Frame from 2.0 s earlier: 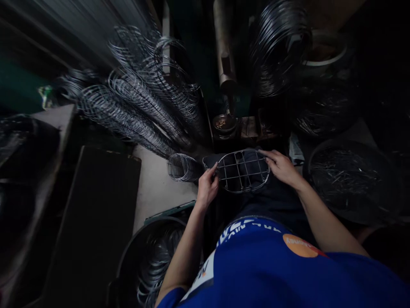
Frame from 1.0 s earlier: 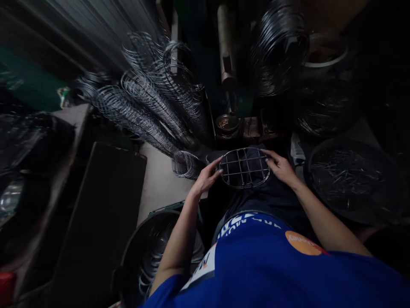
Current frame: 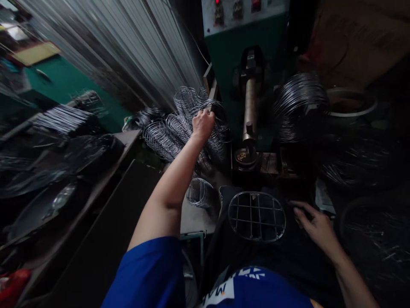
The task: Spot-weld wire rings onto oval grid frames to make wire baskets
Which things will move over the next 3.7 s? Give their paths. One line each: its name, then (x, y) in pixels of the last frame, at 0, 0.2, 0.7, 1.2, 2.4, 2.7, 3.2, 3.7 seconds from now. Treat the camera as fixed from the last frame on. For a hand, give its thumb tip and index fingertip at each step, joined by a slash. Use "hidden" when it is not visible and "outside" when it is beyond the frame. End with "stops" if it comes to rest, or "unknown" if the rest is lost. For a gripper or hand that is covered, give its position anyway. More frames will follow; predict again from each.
oval wire grid basket: (257, 216) (257, 216) (257, 212) (259, 216) (261, 230) (264, 229) (250, 202) (260, 210)
oval wire ring: (213, 117) (209, 120) (253, 212) (256, 217) (263, 239) (270, 239) hidden hidden
left hand: (210, 115)/(215, 116) (200, 127)/(205, 127) (231, 203)/(230, 195) (233, 212)/(235, 201) (255, 227)/(263, 192) (254, 228)/(264, 192) (249, 207)/(250, 175) (259, 212)/(260, 186)
right hand: (295, 210)/(291, 203) (300, 206)/(295, 201) (276, 200)/(275, 182) (280, 214)/(276, 203) (288, 239)/(280, 222) (289, 246)/(281, 227) (359, 232)/(357, 224) (349, 232)/(351, 231)

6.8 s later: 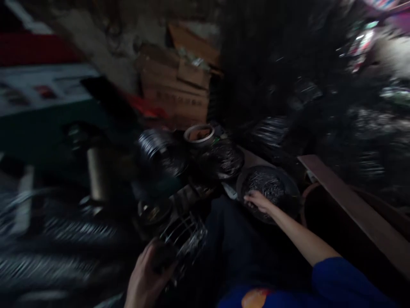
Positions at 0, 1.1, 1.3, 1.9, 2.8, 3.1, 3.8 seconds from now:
oval wire grid basket: hidden (146, 243) (144, 239) (138, 237) (132, 229) (132, 235) (130, 248)
handful of short wire pieces: (247, 200) (153, 238) (149, 235) (144, 228) (146, 213) (176, 207) (139, 241)
right hand: (241, 198)/(246, 199) (159, 243)/(148, 251) (154, 238)/(145, 245) (150, 231)/(138, 239) (140, 216)/(146, 211) (173, 209)/(179, 204) (137, 244)/(139, 245)

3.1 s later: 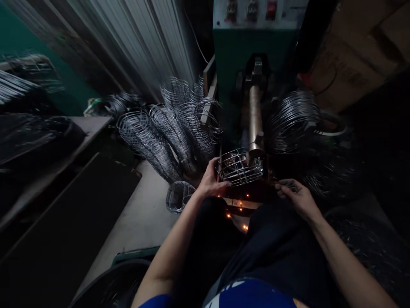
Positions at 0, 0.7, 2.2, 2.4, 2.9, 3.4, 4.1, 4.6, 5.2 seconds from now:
oval wire grid basket: (244, 174) (243, 185) (251, 177) (249, 172) (248, 166) (249, 171) (250, 183) (248, 180) (246, 173)
handful of short wire pieces: (279, 184) (257, 189) (256, 178) (254, 171) (263, 173) (276, 190) (256, 185) (255, 179) (261, 175)
right hand: (281, 185)/(280, 183) (257, 191)/(253, 191) (256, 182)/(247, 179) (255, 175)/(248, 173) (258, 180)/(259, 169) (272, 189)/(276, 187) (257, 191)/(248, 184) (257, 184)/(247, 180) (253, 171)/(255, 172)

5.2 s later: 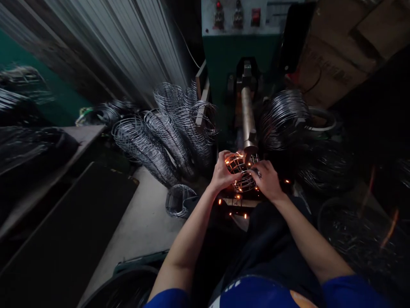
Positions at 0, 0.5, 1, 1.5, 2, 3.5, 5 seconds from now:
handful of short wire pieces: (256, 172) (277, 180) (274, 181) (252, 180) (252, 178) (260, 180) (252, 176)
left hand: (242, 173)/(232, 155) (238, 182)/(223, 156) (231, 189)/(221, 161) (237, 188)/(235, 157) (238, 185)/(235, 155) (225, 181)/(216, 160) (243, 184)/(232, 157)
right hand: (249, 169)/(251, 170) (275, 177)/(278, 176) (273, 181)/(274, 183) (251, 187)/(243, 183) (253, 182)/(244, 180) (265, 183)/(259, 178) (252, 180)/(245, 178)

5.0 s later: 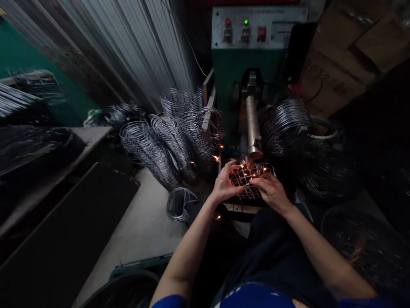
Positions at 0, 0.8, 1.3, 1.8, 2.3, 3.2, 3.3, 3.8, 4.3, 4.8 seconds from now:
oval wire grid basket: (250, 181) (251, 169) (248, 169) (241, 176) (243, 181) (251, 185) (252, 183) (249, 183) (248, 183) (248, 176)
left hand: (247, 188)/(237, 161) (243, 174)/(233, 148) (239, 184)/(224, 162) (234, 181)/(219, 157) (238, 190)/(224, 159) (251, 195)/(239, 163) (253, 194)/(240, 163) (248, 191)/(237, 160) (250, 188)/(238, 158) (249, 178)/(235, 150)
right hand: (256, 185)/(249, 182) (313, 198)/(314, 195) (333, 260)/(335, 262) (335, 259)/(335, 258) (337, 234)/(339, 234) (259, 193)/(250, 187) (259, 192)/(250, 186) (257, 190)/(247, 185) (258, 186)/(248, 182) (253, 175)/(252, 175)

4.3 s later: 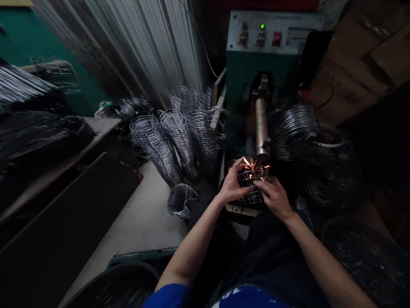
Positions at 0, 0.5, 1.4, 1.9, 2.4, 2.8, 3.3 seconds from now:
oval wire grid basket: (252, 184) (253, 177) (249, 173) (249, 171) (249, 170) stops
left hand: (253, 189)/(243, 159) (253, 180)/(241, 151) (233, 162)/(232, 159) (237, 157)/(238, 160) (237, 157)/(238, 161) (238, 155)/(237, 162) (236, 150)/(236, 154)
right hand: (262, 188)/(252, 183) (257, 176)/(256, 176) (313, 209)/(314, 205) (259, 157)/(262, 160) unknown

